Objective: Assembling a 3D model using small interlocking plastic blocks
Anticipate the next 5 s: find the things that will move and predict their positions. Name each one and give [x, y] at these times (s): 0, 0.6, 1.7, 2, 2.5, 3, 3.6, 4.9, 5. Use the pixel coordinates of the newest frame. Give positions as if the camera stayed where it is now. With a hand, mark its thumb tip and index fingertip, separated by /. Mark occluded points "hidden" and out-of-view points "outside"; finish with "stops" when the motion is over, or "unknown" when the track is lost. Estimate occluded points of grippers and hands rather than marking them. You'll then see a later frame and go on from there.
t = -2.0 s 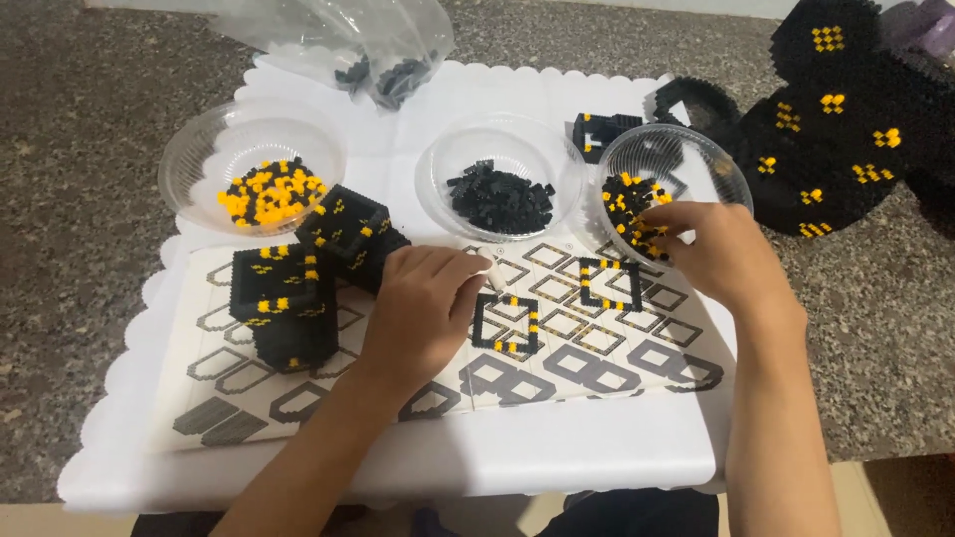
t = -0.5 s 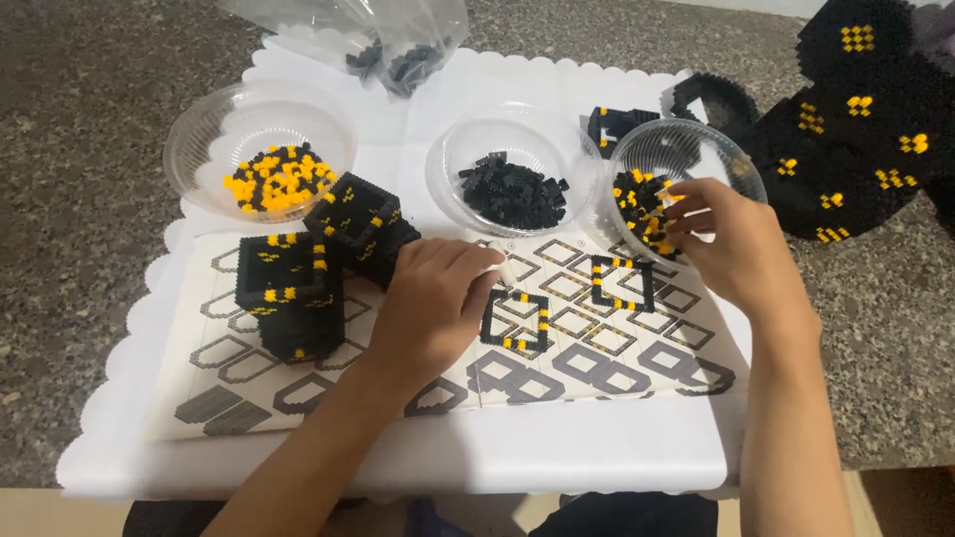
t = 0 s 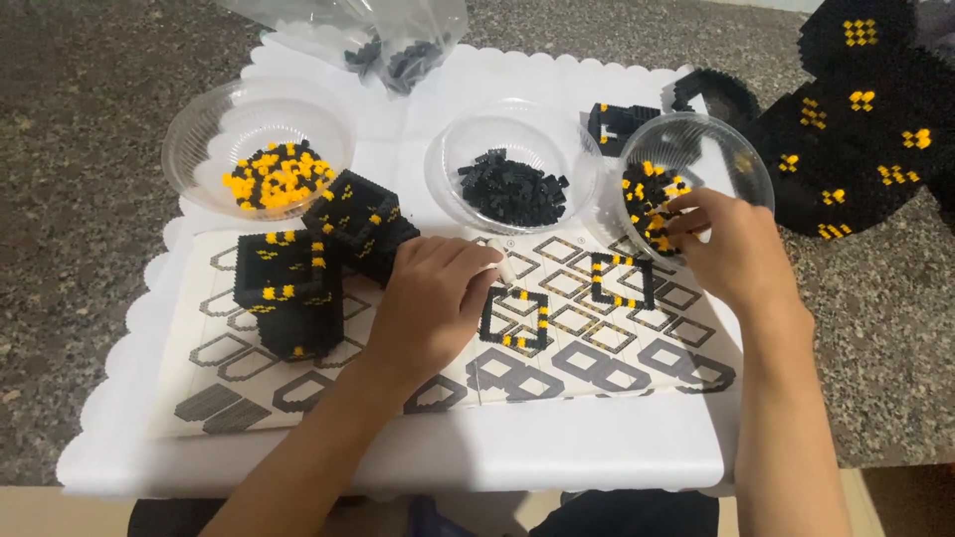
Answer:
black and yellow square block frame: [513, 319] [513, 319] [513, 319] [513, 319] [513, 319] [513, 319] [506, 320] [522, 300] [523, 299]
small white plastic brick tool: [504, 268] [504, 269] [498, 255] [470, 224] stops
left hand: [489, 275]/[498, 267] [487, 275]/[496, 266] [500, 293]/[507, 291] [487, 278]/[494, 264] [535, 289]/[545, 258] [520, 273]/[519, 272] [513, 264]/[515, 254] [519, 274]/[519, 276] [520, 276]/[521, 275]
right hand: [694, 235]/[668, 212] [714, 245]/[666, 218] [682, 222]/[672, 210] [634, 185]/[629, 186] [544, 284]/[540, 247] [527, 294]/[525, 237] [533, 305]/[526, 277] [554, 282]/[543, 241] [553, 280]/[543, 239]

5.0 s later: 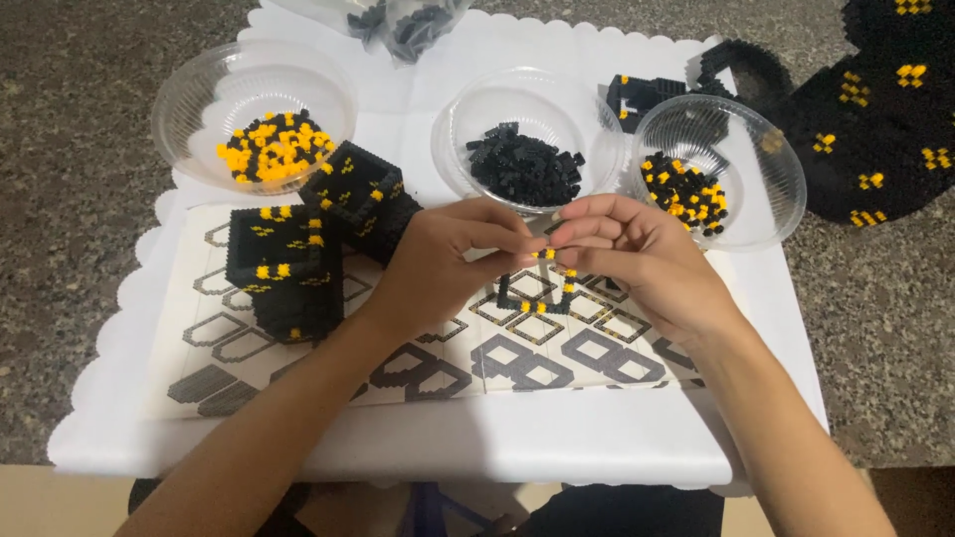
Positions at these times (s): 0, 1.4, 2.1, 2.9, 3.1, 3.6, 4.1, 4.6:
left hand: [534, 258]/[535, 257] [539, 244]/[530, 263] [539, 245]/[535, 263] [536, 256]/[526, 269] [539, 264]/[539, 264] [522, 249]/[536, 237] [532, 262]/[535, 249] [472, 236]/[471, 233]
right hand: [568, 264]/[558, 220] [574, 261]/[556, 217] [579, 263]/[558, 218] [568, 269]/[551, 220] [569, 272]/[552, 220] [572, 264]/[557, 214] [557, 280]/[545, 226] [534, 322]/[529, 241]

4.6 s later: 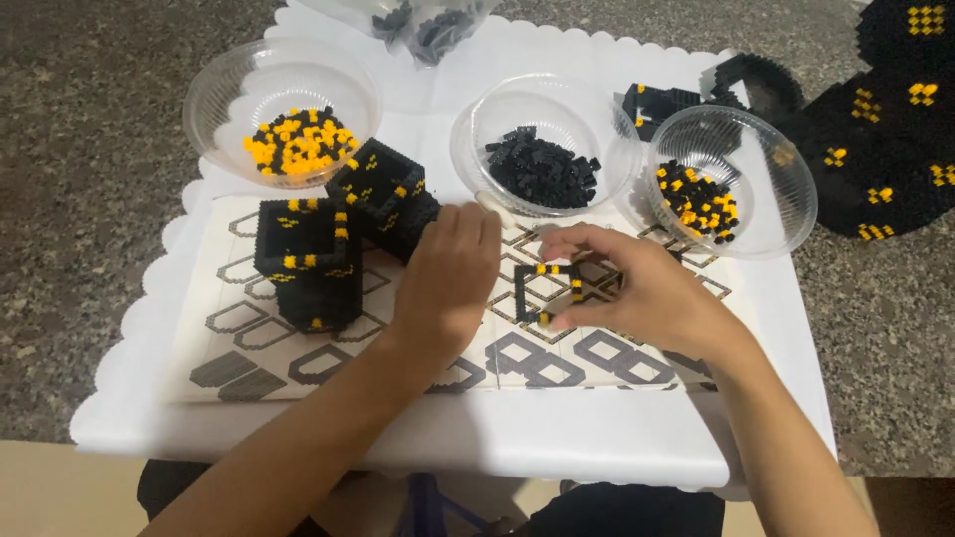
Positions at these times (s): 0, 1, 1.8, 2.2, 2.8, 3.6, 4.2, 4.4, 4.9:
small white plastic brick tool: [492, 207] [544, 241] [549, 232] [557, 226] [555, 227] [549, 252] [515, 238] [505, 239] [505, 239]
left hand: [484, 239]/[483, 235] [511, 257]/[504, 268] [521, 253]/[511, 261] [536, 250]/[527, 247] [533, 252]/[527, 246] [531, 261]/[520, 269] [482, 272]/[500, 257] [459, 261]/[456, 229] [356, 292]/[287, 191]
right hand: [545, 324]/[542, 245] [553, 331]/[545, 233] [550, 333]/[541, 234] [552, 336]/[545, 252] [554, 333]/[550, 247] [553, 336]/[546, 241] [559, 331]/[551, 233] [563, 319]/[553, 236] [561, 311]/[538, 249]

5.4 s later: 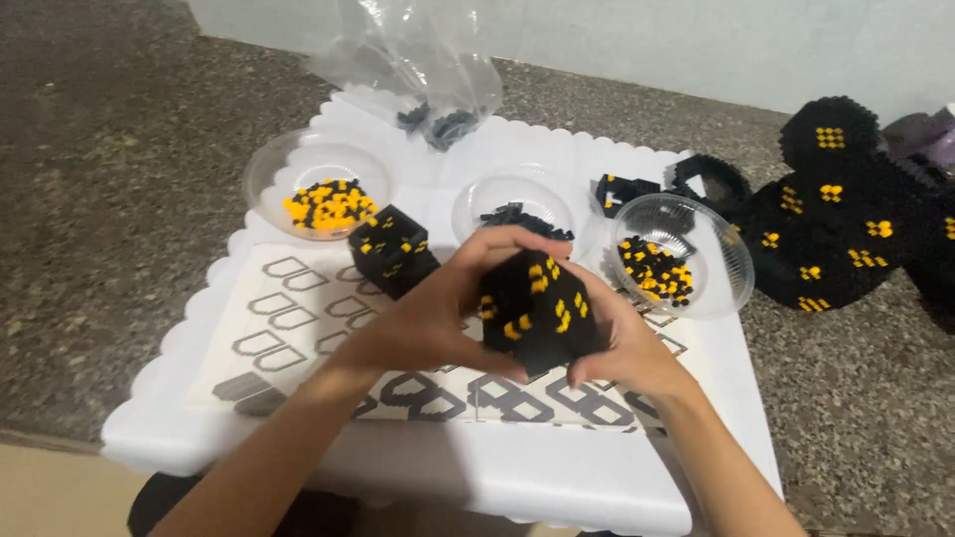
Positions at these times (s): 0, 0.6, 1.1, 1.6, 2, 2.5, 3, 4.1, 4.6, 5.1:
hollow black block leg with yellow flower patterns: [540, 312] [558, 291] [553, 298] [563, 292] [566, 291] [576, 290] [564, 294] [583, 288] [584, 282] [584, 279]
left hand: [527, 383]/[549, 252] [545, 327]/[570, 229] [542, 324]/[558, 238] [540, 290]/[531, 268] [537, 285]/[531, 284] [541, 292]/[534, 280] [541, 302]/[545, 267] [557, 307]/[540, 283] [540, 299]/[542, 266] [511, 272]/[530, 272]
right hand: [567, 379]/[548, 262] [584, 314]/[555, 253] [584, 313]/[552, 263] [597, 297]/[559, 282] [588, 286]/[553, 265] [580, 301]/[575, 251] [608, 294]/[557, 274] [579, 286]/[582, 249] [575, 283]/[590, 238] [544, 319]/[621, 243]

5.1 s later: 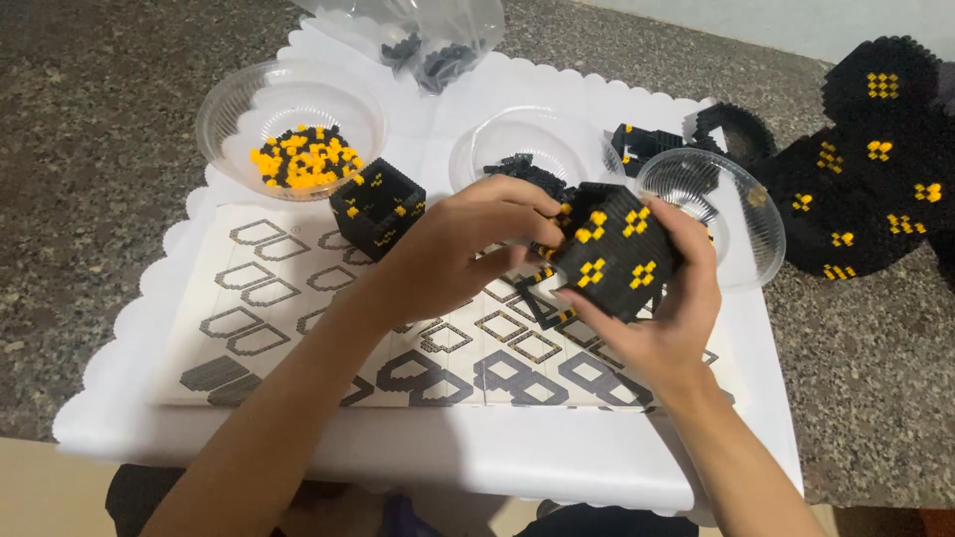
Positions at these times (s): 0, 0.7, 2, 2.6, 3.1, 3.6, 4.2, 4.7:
hollow black block leg with yellow flower patterns: [615, 254] [640, 245] stops
left hand: [526, 244]/[551, 245] [564, 268]/[560, 254] [559, 268]/[565, 247] [556, 283]/[566, 268] [558, 289]/[556, 269] [554, 285]/[554, 268] [574, 271]/[560, 254] [573, 271]/[569, 260]
right hand: [563, 298]/[662, 210] [568, 328]/[760, 178] [579, 294]/[694, 183] [589, 293]/[689, 171] [577, 291]/[682, 172] [576, 290]/[676, 176] [572, 305]/[680, 188] [585, 288]/[673, 187]

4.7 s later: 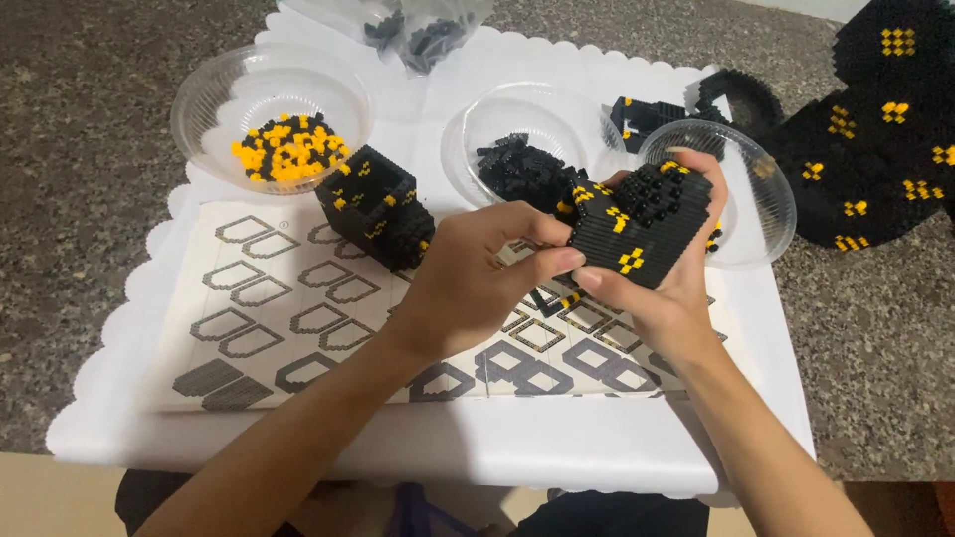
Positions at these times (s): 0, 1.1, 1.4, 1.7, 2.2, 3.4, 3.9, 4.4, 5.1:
hollow black block leg with yellow flower patterns: [636, 227] [589, 273] [582, 251] [567, 266] [544, 275] [545, 275] [546, 277] [542, 277] [519, 301]
hollow black block leg with yellow marks: [375, 206] [375, 206] [375, 206] [375, 206] [393, 218] [386, 239] [396, 230] [405, 235] [399, 241]
left hand: [572, 255]/[568, 244] [577, 245]/[589, 224] [579, 247]/[572, 166] [597, 289]/[579, 186] [387, 243]/[380, 210] [364, 242]/[381, 231] [411, 241]/[402, 191] [392, 243]/[410, 191] [531, 366]/[481, 276]
right hand: [586, 272]/[677, 160] [616, 284]/[600, 186] [630, 271]/[603, 181] [619, 289]/[624, 222] [579, 288]/[604, 226] [580, 273]/[592, 230] [579, 275]/[590, 231] [576, 280]/[594, 220] [576, 314]/[567, 252]

